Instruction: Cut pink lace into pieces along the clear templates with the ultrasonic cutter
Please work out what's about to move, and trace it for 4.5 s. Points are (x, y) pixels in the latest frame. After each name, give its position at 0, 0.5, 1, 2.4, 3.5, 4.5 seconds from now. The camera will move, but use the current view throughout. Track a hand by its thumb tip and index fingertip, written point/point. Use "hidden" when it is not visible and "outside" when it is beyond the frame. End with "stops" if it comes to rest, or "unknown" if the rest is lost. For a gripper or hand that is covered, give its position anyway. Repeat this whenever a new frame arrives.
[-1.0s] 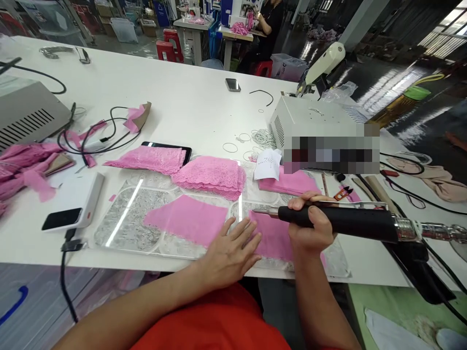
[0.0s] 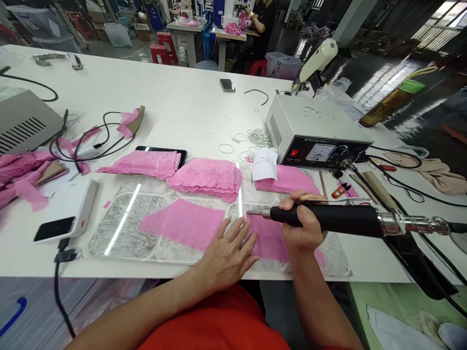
black-handled ultrasonic cutter: (341, 219) (439, 241) (438, 253) outside outside outside
left hand: (257, 256)/(258, 235) (255, 246)/(258, 228) (255, 239)/(260, 224) (260, 262)/(267, 246) (259, 265)/(267, 247) (257, 266)/(265, 250)
right hand: (300, 209)/(304, 203) (371, 218)/(374, 212) (378, 231)/(382, 224) (454, 297)/(459, 286) (444, 288)/(452, 284) (422, 270)/(426, 263)

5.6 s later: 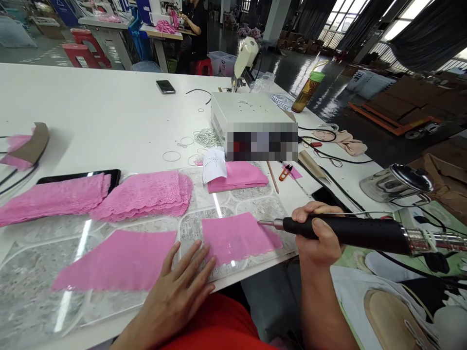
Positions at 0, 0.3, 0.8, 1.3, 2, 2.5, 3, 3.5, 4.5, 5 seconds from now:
black-handled ultrasonic cutter: (359, 231) (356, 229) (323, 216) (317, 216) (296, 214) (282, 218) (279, 218) (286, 231) (366, 242) (370, 256)
left hand: (214, 284)/(218, 262) (215, 285)/(219, 263) (214, 285)/(218, 262) (214, 287)/(216, 264) (214, 290)/(215, 266) (215, 292)/(213, 270) (213, 292)/(212, 271) (209, 292)/(211, 274) (266, 279)/(265, 271) (277, 255)/(274, 253)
right hand: (315, 221)/(317, 216) (312, 219)/(314, 213) (283, 211)/(287, 204) (275, 213)/(279, 207) (255, 213)/(259, 207) (237, 224)/(239, 215) (234, 225)/(237, 217) (240, 238)/(241, 228) (347, 225)/(344, 221) (346, 237)/(348, 232)

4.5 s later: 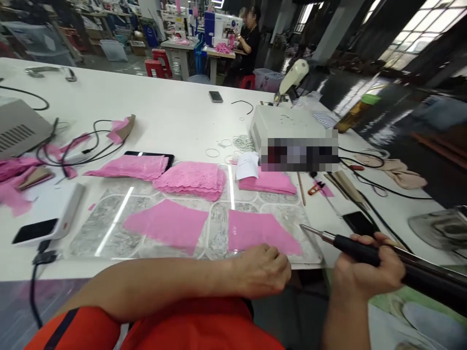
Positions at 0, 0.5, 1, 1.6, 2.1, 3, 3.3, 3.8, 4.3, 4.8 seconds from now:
black-handled ultrasonic cutter: (401, 268) (416, 293) (292, 258) stops
pink lace piece: (259, 231) (253, 227) (229, 217) (176, 226) (172, 230) (130, 148) (131, 171) hidden hidden hidden
pink lace piece: (169, 225) (169, 225) (169, 225) hidden hidden (128, 150) hidden hidden hidden hidden
left hand: (281, 272)/(280, 267) (294, 258)/(292, 256) (217, 197)/(218, 201) (140, 211)/(142, 215) (124, 230)/(135, 221) (84, 158)/(90, 162) (90, 180)/(95, 182) (164, 189)/(166, 188) (167, 177)/(169, 181) (159, 184)/(161, 189)
right hand: (380, 246)/(377, 241) (377, 257)/(381, 253) (268, 267)/(271, 253) (193, 251)/(186, 246) (191, 258)/(184, 254) (146, 150)/(149, 153) (154, 178)/(150, 180) (197, 188)/(197, 182) (189, 189)/(193, 181) (214, 184)/(207, 179)

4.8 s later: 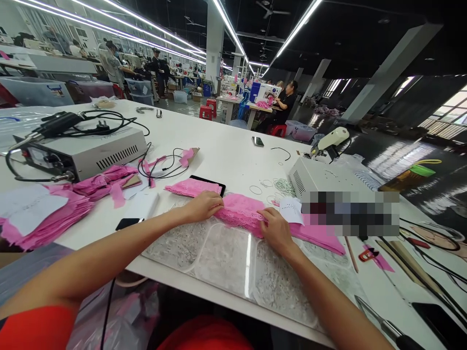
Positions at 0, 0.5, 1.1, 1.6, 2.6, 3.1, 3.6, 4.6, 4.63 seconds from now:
pink lace piece: (242, 204) (240, 208) (223, 229) (223, 228) (225, 235) (228, 244) (219, 238) (201, 239) (200, 239)
left hand: (223, 207)/(222, 211) (216, 214)/(216, 219) (202, 234)/(201, 239) (201, 228)/(200, 233) (214, 238)/(224, 230) (212, 261)/(220, 258) (223, 278)/(231, 269) (192, 254)/(196, 253) (192, 255)/(196, 253)
right hand: (264, 218)/(257, 212) (264, 216)/(256, 210) (243, 243)/(239, 243) (244, 239)/(243, 242) (247, 253)/(243, 256) (249, 266)/(245, 271) (235, 261)/(230, 263) (201, 250)/(199, 253) (201, 250)/(199, 253)

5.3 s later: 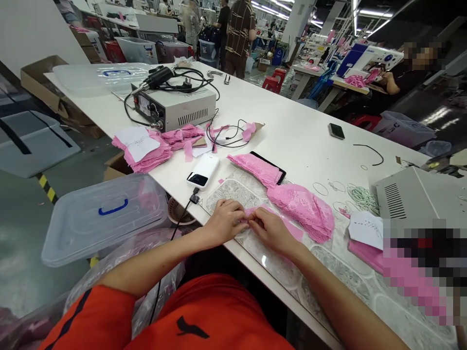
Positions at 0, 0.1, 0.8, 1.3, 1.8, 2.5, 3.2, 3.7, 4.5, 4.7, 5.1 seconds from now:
pink lace piece: (269, 213) (267, 211) (266, 210) (274, 232) (274, 231) (275, 233) (280, 237) (286, 227) (285, 226) (284, 226) (270, 225)
right hand: (250, 221)/(250, 223) (250, 221)/(250, 223) (250, 221)/(250, 223) (254, 220)/(255, 224) (251, 220)/(252, 223) (252, 219)/(255, 223) (251, 220)/(251, 222) (252, 221)/(251, 224) (252, 221)/(251, 225) (251, 221)/(250, 223) (283, 246)/(279, 245)

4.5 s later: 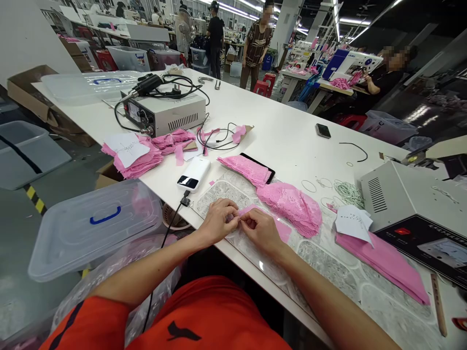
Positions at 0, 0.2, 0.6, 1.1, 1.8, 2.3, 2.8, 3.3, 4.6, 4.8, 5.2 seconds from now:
pink lace piece: (274, 224) (273, 223) (260, 223) (260, 220) (261, 218) (259, 217) (260, 218) (261, 220) (263, 231) (263, 233) (259, 233)
left hand: (237, 217)/(237, 220) (232, 216)/(233, 221) (229, 226)/(240, 226) (265, 245)/(265, 246) (264, 238)/(262, 242) (264, 236)/(262, 241) (265, 239)/(265, 241) (262, 235)/(263, 240) (239, 235)/(250, 223) (234, 237)/(246, 226) (264, 205)/(269, 206)
right hand: (242, 221)/(242, 224) (242, 221)/(240, 223) (272, 243)/(268, 242) (276, 251)/(273, 253) (270, 244)/(269, 250) (269, 243)/(268, 249) (268, 242)/(269, 249) (268, 243)/(268, 250) (290, 255)/(281, 244) (292, 258)/(283, 245) (307, 215)/(307, 210)

